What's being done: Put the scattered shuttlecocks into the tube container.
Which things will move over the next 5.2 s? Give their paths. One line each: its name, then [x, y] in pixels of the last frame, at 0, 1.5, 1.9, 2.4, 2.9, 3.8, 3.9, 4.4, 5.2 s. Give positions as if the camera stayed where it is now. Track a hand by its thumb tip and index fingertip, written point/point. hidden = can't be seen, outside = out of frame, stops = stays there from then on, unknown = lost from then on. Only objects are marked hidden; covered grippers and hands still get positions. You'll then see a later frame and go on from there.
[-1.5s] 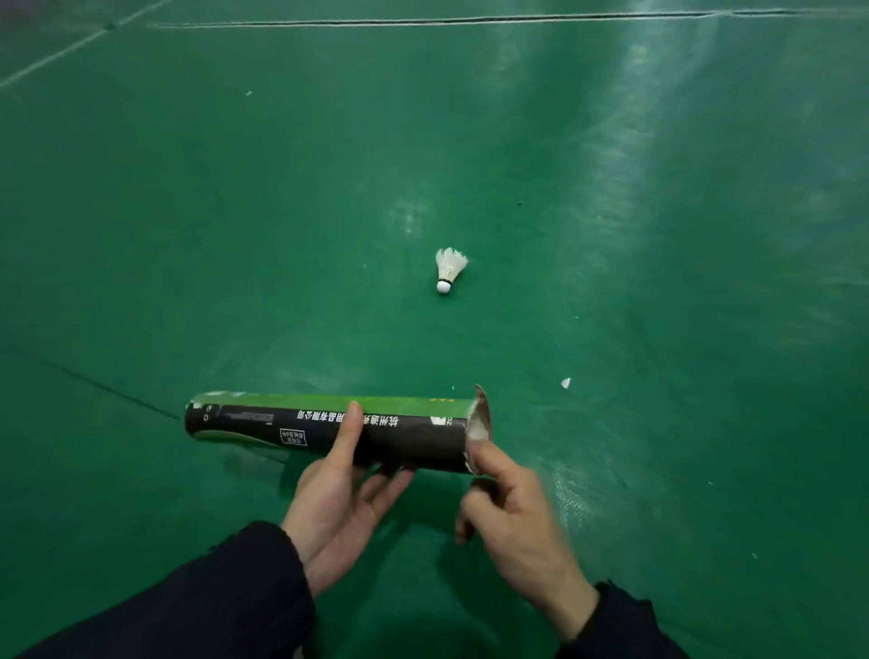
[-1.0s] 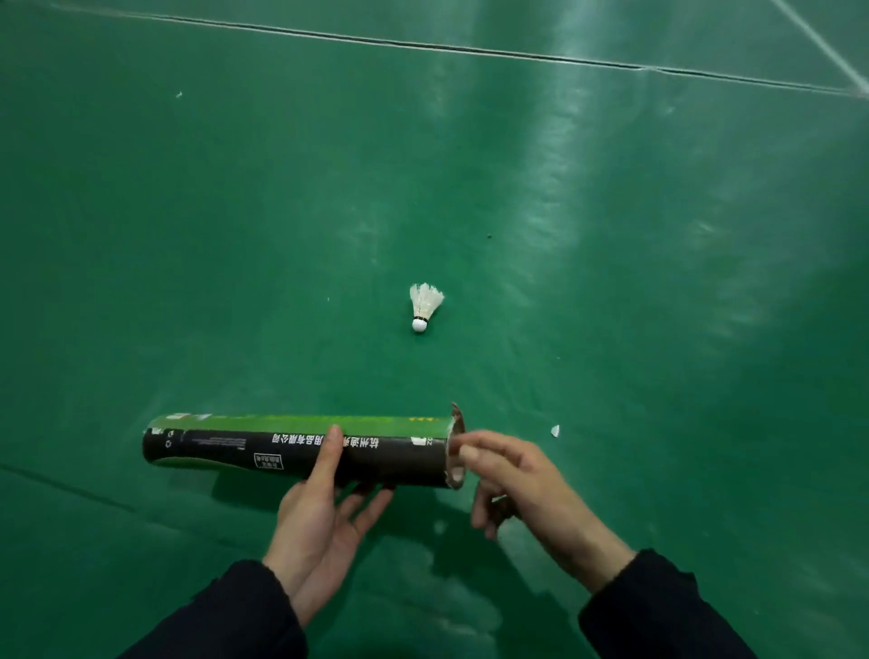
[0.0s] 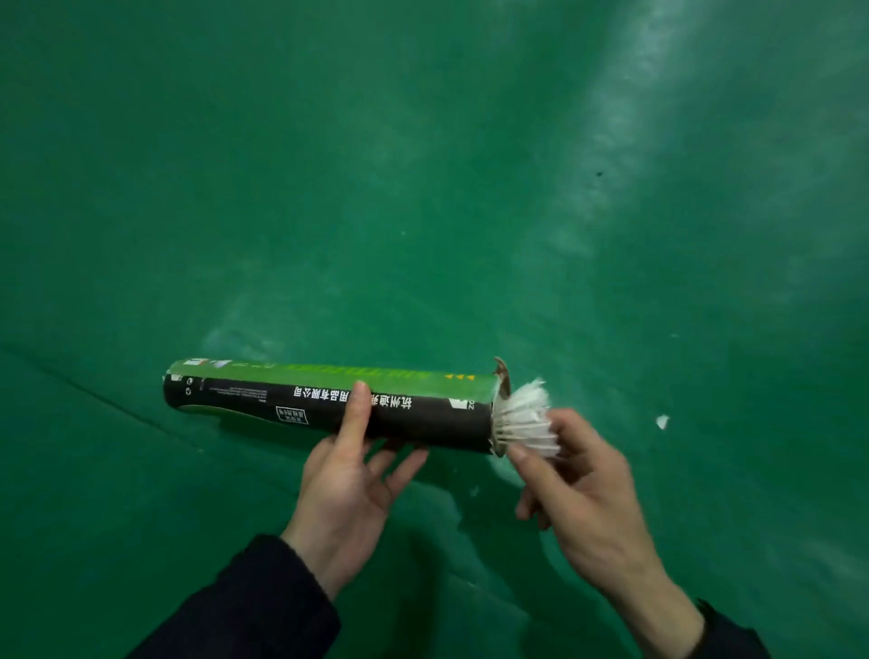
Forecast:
green and black shuttlecock tube: [334, 402] [549, 498] [530, 486] [512, 479] [521, 473] [519, 480] [509, 477] [508, 493] [99, 472]
white feather shuttlecock: hidden hidden [324, 390] [337, 385] [325, 376] [343, 363] [337, 353] [334, 386] hidden
left hand: [361, 388]/[384, 399] [315, 370]/[361, 382] [303, 362]/[354, 353] [311, 343]/[391, 362] [344, 365]/[358, 348] [327, 340]/[360, 322] [323, 340]/[359, 323] [316, 367]/[368, 332] [62, 460]/[125, 434]
right hand: [502, 451]/[515, 443] [700, 569]/[681, 554] [682, 565]/[657, 559] [650, 515]/[638, 527] [657, 515]/[653, 527] [650, 552]/[639, 548] [662, 580]/[632, 554] [623, 529]/[629, 553] [337, 426]/[336, 448]

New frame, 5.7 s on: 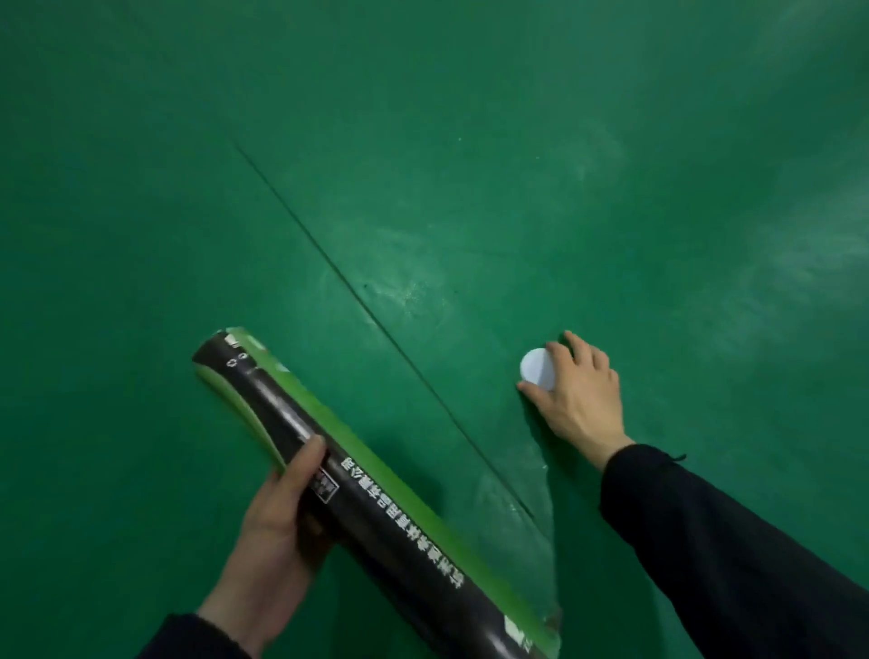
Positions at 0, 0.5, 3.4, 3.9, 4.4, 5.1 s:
green and black shuttlecock tube: [369, 503] [640, 538] hidden hidden [542, 482] [803, 457]
white feather shuttlecock: hidden [848, 393] outside outside outside outside
round white tube lid: [539, 368] outside outside outside outside outside
left hand: [338, 449]/[357, 444] [678, 567]/[617, 477] unknown
right hand: [520, 384]/[553, 350] outside outside outside outside outside

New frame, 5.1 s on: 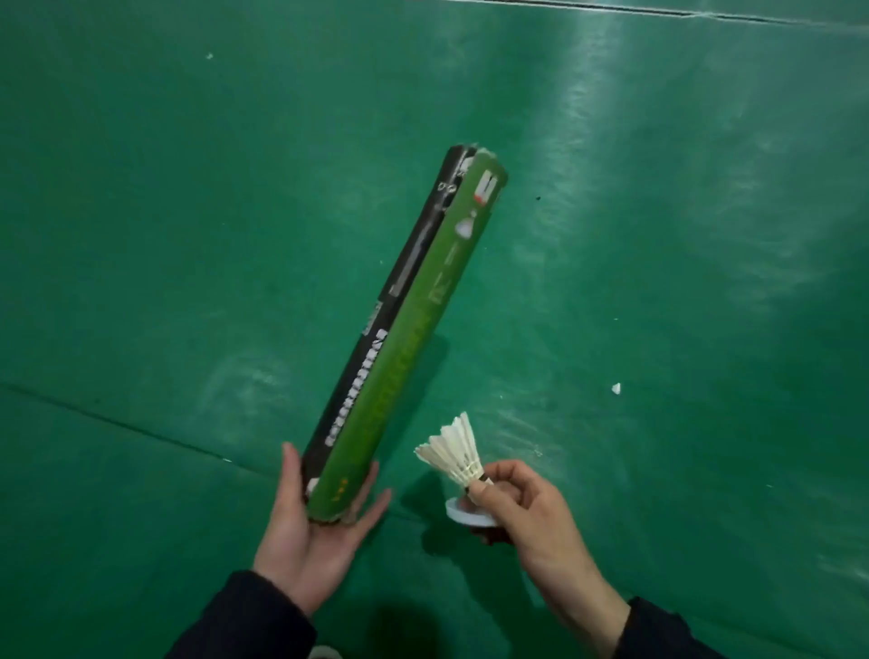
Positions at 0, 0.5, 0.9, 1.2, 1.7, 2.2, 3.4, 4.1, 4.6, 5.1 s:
green and black shuttlecock tube: [401, 330] [428, 350] [434, 428] [425, 448] [411, 461] [397, 473] [278, 457] [410, 473] [415, 467] [370, 465]
white feather shuttlecock: [455, 454] [492, 463] [525, 446] [525, 446] [525, 446] [525, 446] [487, 497] [588, 362] [506, 420] hidden
round white tube lid: [472, 514] [516, 513] [678, 321] [623, 326] [610, 341] [580, 371] [458, 552] hidden hidden hidden
left hand: [296, 444]/[349, 440] [322, 432]/[355, 431] [308, 471]/[339, 483] [291, 463]/[318, 488] unknown
right hand: [470, 487]/[475, 487] [506, 471]/[524, 476] [665, 339]/[666, 323] [657, 360]/[628, 328] [612, 385]/[605, 349] [591, 405]/[573, 393] [495, 515]/[475, 459] [595, 389]/[577, 373] [503, 463]/[480, 477] [522, 464]/[502, 444]

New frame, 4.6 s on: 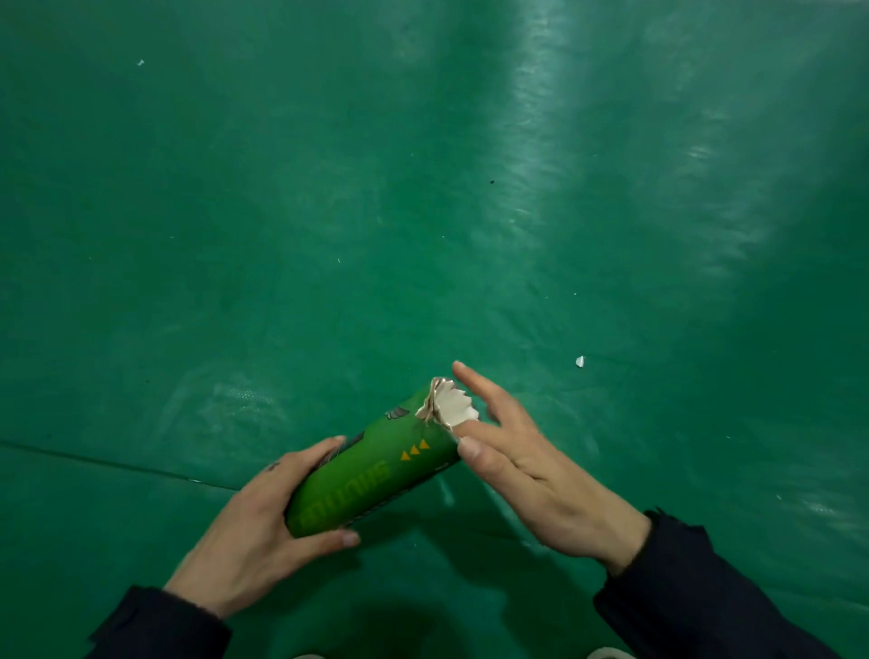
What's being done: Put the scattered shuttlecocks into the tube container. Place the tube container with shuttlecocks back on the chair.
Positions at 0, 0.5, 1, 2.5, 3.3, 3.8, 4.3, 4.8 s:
green and black shuttlecock tube: [379, 463] [336, 467] [330, 470] [380, 439] hidden hidden hidden hidden
left hand: [353, 551]/[343, 438] [173, 517]/[207, 502] [164, 481]/[191, 484] [215, 445]/[252, 444] unknown
right hand: [457, 448]/[440, 465] [482, 447]/[463, 430] [477, 430]/[490, 436] [520, 404]/[508, 409] unknown

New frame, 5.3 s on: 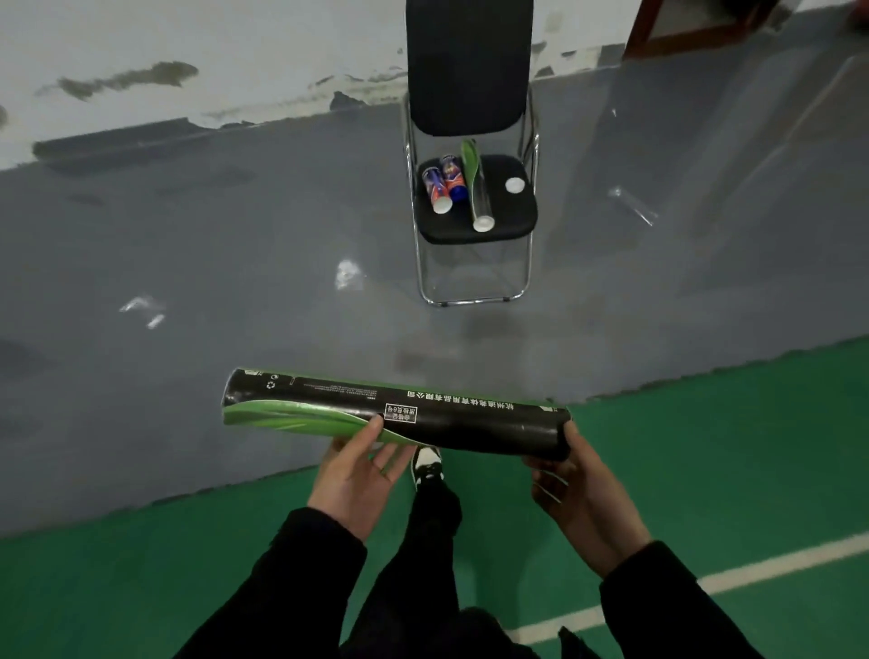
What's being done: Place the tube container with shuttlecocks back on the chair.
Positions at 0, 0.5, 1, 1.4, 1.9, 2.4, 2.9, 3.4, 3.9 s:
green and black shuttlecock tube: [396, 414] [419, 156] [441, 117] [430, 150] [440, 106] [458, 26] [455, 11] outside outside
round white tube lid: [515, 185] [515, 185] [515, 185] [512, 185] [512, 107] [542, 30] [538, 19] outside outside
left hand: [387, 418]/[379, 419] [452, 153]/[437, 163] [465, 115]/[458, 128] [453, 150]/[447, 163] [445, 107]/[453, 108] [470, 17]/[470, 39] outside/[469, 25] outside/[482, 16] outside/[490, 11]
right hand: [562, 424]/[533, 436] [538, 177]/[517, 195] [535, 139]/[533, 146] [509, 185]/[511, 183] [514, 105]/[515, 100] [543, 25]/[546, 22] [538, 12]/[539, 15] outside outside

